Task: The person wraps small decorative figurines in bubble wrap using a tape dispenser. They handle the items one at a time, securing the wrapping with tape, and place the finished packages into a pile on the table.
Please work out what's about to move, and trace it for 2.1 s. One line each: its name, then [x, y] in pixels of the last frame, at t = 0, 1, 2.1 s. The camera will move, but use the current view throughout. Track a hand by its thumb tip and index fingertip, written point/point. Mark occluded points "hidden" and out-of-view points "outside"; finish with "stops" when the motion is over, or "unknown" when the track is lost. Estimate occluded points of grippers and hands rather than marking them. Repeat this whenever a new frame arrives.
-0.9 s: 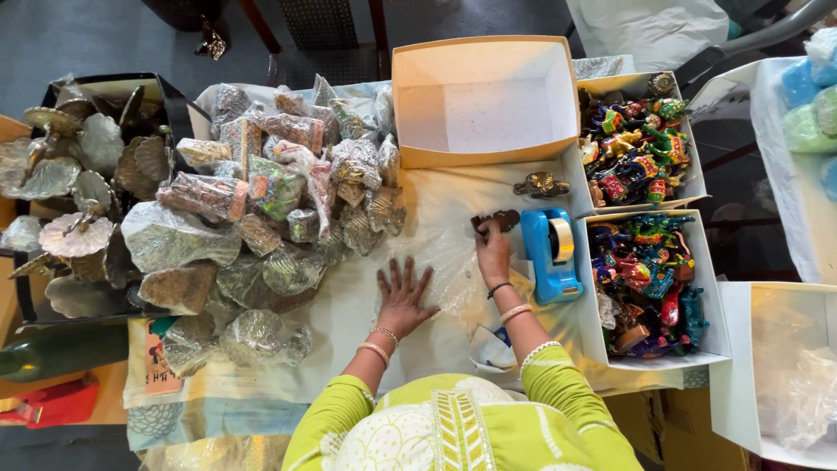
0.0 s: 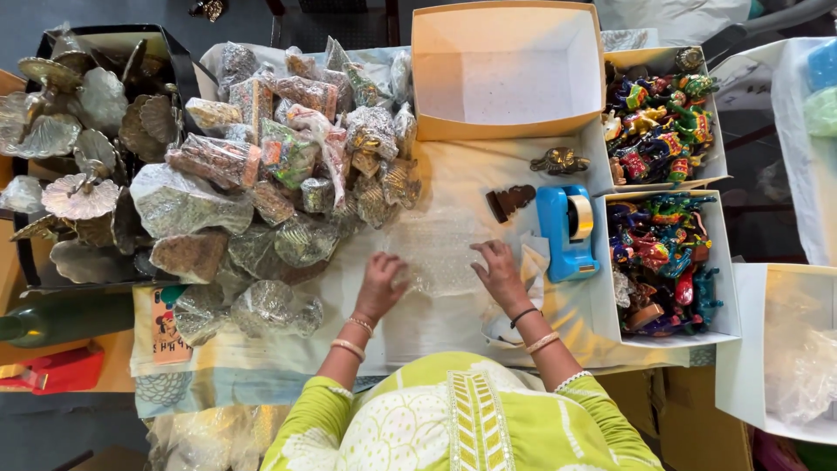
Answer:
left hand: [405, 278]/[402, 261] [420, 291]/[408, 285] [418, 287]/[413, 288]
right hand: [472, 268]/[472, 246] [456, 284]/[454, 251] [425, 286]/[419, 259]

